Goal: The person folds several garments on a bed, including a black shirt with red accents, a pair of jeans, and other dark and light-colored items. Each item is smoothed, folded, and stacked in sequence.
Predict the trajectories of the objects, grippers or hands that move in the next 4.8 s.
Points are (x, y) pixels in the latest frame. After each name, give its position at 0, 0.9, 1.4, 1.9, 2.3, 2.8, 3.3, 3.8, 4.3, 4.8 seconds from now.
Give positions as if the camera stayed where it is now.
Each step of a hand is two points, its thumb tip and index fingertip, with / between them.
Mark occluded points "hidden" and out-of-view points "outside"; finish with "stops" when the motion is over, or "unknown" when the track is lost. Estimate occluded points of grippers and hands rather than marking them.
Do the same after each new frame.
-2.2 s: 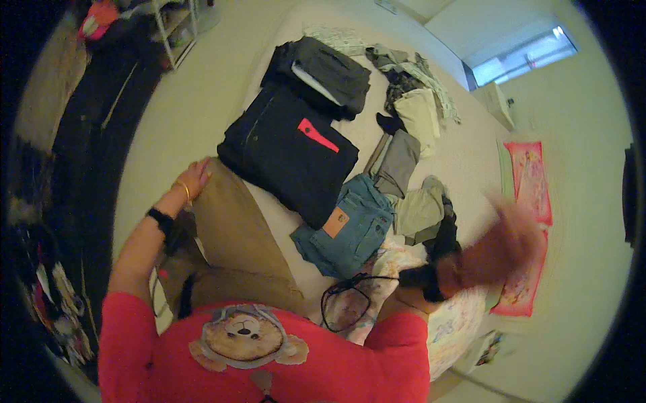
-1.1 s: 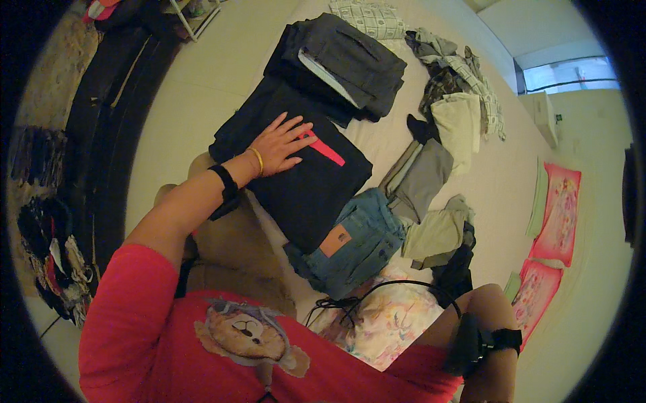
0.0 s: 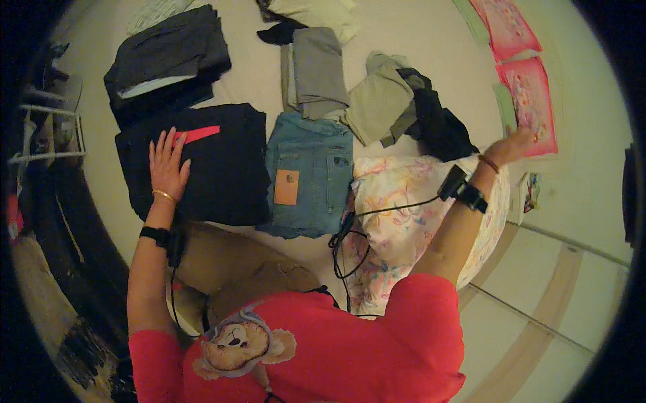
folded blue jeans: (308, 176) (308, 176) (308, 176) (308, 176) (308, 176) (308, 176) (306, 175) (299, 205) (180, 391) (83, 289)
gray garment: (320, 71) (320, 71) (320, 71) (320, 71) (320, 71) (331, 71) (373, 76) stops
black garment: (442, 126) (401, 88) (334, 87) (334, 87) (334, 87) (356, 74) (418, 100) stops
light green and olive garments: (380, 103) (380, 103) (400, 81) (369, 59) (400, 104) (424, 135) (424, 135) (424, 135) hidden hidden
right hand: (522, 129)/(528, 126) (379, 107)/(389, 92) (376, 88)/(400, 89) (352, 91)/(367, 68) (405, 101)/(423, 95) (367, 77)/(379, 72) (335, 130)/(347, 133) (334, 162)/(348, 135) (218, 363)/(152, 300) (98, 228)/(94, 193)

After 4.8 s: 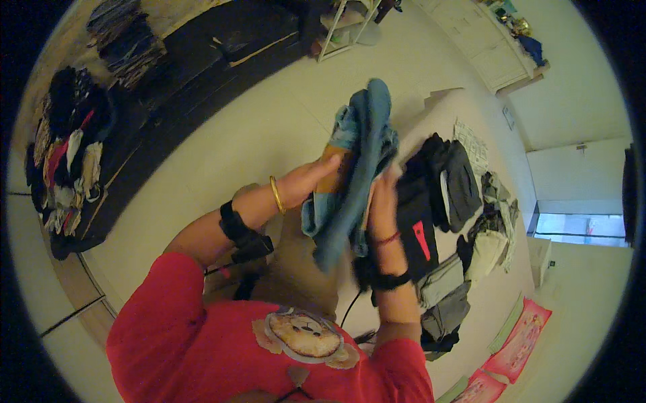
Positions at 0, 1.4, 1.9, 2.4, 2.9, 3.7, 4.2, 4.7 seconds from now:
folded blue jeans: (353, 171) outside outside (246, 3) stops
stack of folded charcoal trousers: (447, 181) (447, 181) (447, 181) (447, 181) (447, 181) (447, 181) (447, 181) (430, 185)
left hand: (337, 153)/(356, 161) (251, 20)/(254, 25) outside (244, 32)/(238, 36) (225, 50)/(223, 55) (364, 142)/(353, 147) (509, 210)/(504, 222) (568, 199)/(564, 200)
right hand: (373, 176)/(389, 161) outside/(287, 1) (359, 56)/(361, 66) (320, 86)/(321, 103) (285, 104)/(287, 121) (362, 270)/(337, 277) (377, 246)/(348, 245) (410, 217)/(405, 214)

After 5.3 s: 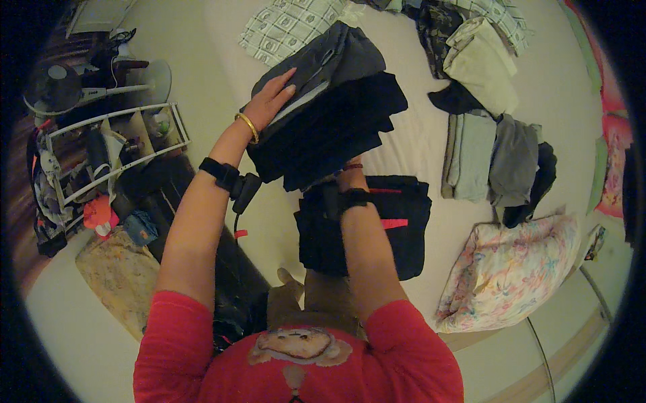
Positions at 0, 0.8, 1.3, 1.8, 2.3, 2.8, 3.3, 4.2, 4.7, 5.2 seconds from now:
stack of folded charcoal trousers: (323, 103) (217, 270) (167, 301) (161, 275) stops
folded black garments with red tag: (368, 228) (368, 228) (368, 228) (368, 228) (368, 228) (368, 228) (368, 228) (371, 227) (313, 330) (170, 340)
left hand: (293, 91)/(293, 70) (142, 278)/(154, 257) (166, 301)/(173, 287) (173, 288)/(181, 279) (167, 264)/(166, 272) (181, 280)/(184, 270) (187, 264)/(191, 263) (355, 206)/(346, 175) (329, 313)/(319, 274) (179, 315)/(176, 302)
right hand: (354, 115)/(338, 106) (253, 253)/(248, 245) (157, 267)/(168, 264) (152, 253)/(152, 241) (160, 246)/(158, 237) (276, 250)/(284, 242) (331, 290)/(341, 281) (368, 242)/(352, 232) unknown

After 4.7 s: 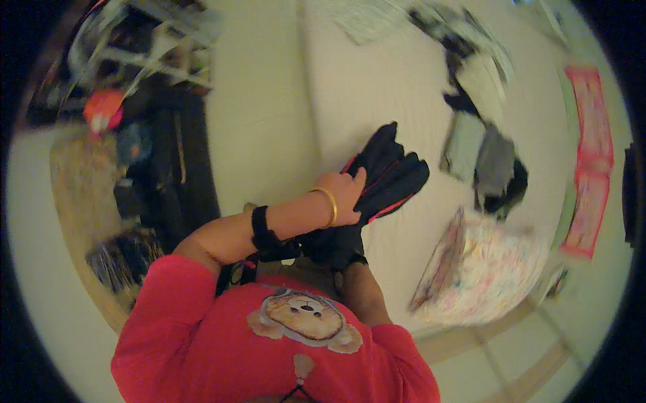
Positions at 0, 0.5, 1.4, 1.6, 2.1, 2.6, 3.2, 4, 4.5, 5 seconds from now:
folded black garments with red tag: (368, 191) (136, 237) (114, 202) (120, 203) (124, 210) (112, 208) (112, 208) hidden hidden hidden
folded pale gray-green garments: (462, 146) (462, 146) (462, 146) (462, 146) (462, 146) (462, 146) (462, 146) (462, 146) (459, 146) (427, 160)
left hand: (357, 216)/(359, 171) (157, 217)/(155, 207) (137, 211)/(148, 213) (140, 215)/(151, 217) (151, 229)/(163, 232) (141, 209)/(134, 203) (138, 163)/(144, 168) (343, 129)/(342, 128) (570, 223)/(572, 214) (451, 155)/(452, 157)

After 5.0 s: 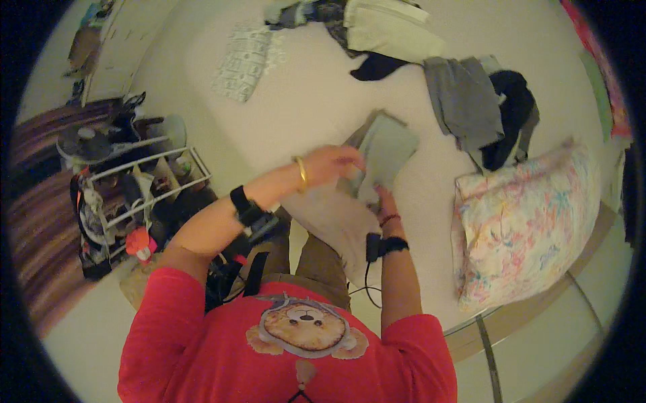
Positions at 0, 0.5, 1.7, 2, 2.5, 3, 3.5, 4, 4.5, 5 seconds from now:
folded pale gray-green garments: (382, 156) (379, 177) (347, 151) (344, 148) (314, 121) stops
gray garment: (463, 101) (463, 101) (463, 101) (463, 101) (459, 99) (374, 152) (372, 167) (373, 164) (372, 162) (350, 198)
left hand: (354, 173)/(363, 168) (365, 166)/(361, 149) (335, 148)/(333, 147) (328, 147)/(330, 143) (274, 125)/(275, 107) (338, 128)/(350, 131) (344, 155)/(352, 138) (355, 146)/(369, 134) (326, 165)/(341, 159) (292, 227)/(298, 226)
right hand: (373, 186)/(375, 181) (363, 185)/(389, 175) (330, 165)/(338, 152) (399, 166)/(404, 160) (485, 121)/(495, 126) (355, 186)/(349, 178) (390, 182)/(401, 173) (401, 187)/(410, 191) (362, 208)/(370, 200) (342, 257)/(341, 253)

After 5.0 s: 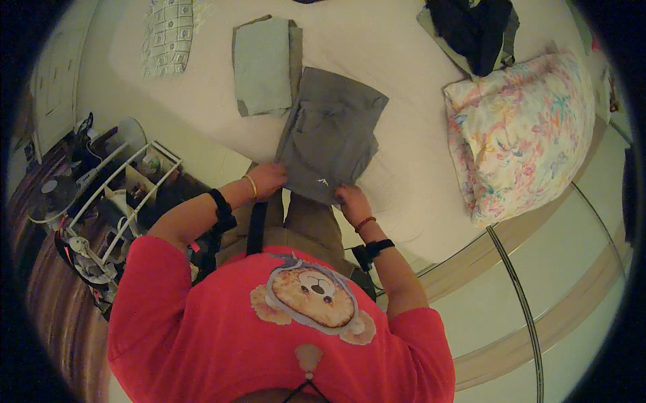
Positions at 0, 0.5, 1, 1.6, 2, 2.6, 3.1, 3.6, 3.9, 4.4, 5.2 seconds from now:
gray garment: (330, 134) (334, 122) (338, 115) (345, 126) (302, 93) (264, 61) stops
black garment: (472, 28) (472, 28) (472, 28) (472, 28) (472, 28) (471, 17) (408, 53) (390, 144) (393, 141) (362, 142) (378, 136)
left hand: (277, 184)/(283, 181) (289, 136)/(290, 121) (292, 147)/(298, 138) (313, 116)/(296, 108) (273, 123)/(275, 115) (258, 129)/(268, 131) (300, 115)/(310, 111) (338, 120)/(331, 113) (372, 115)/(367, 109) (305, 122)/(323, 105) (321, 109)/(306, 101)
right hand: (340, 199)/(338, 195) (368, 158)/(373, 144) (355, 168)/(354, 155) (379, 128)/(392, 128) (334, 66)/(340, 42) (454, 35)/(480, 35) (423, 82)/(423, 77) (391, 196)/(379, 192) (383, 195)/(369, 193) (376, 185)/(380, 175) (418, 184)/(425, 182)

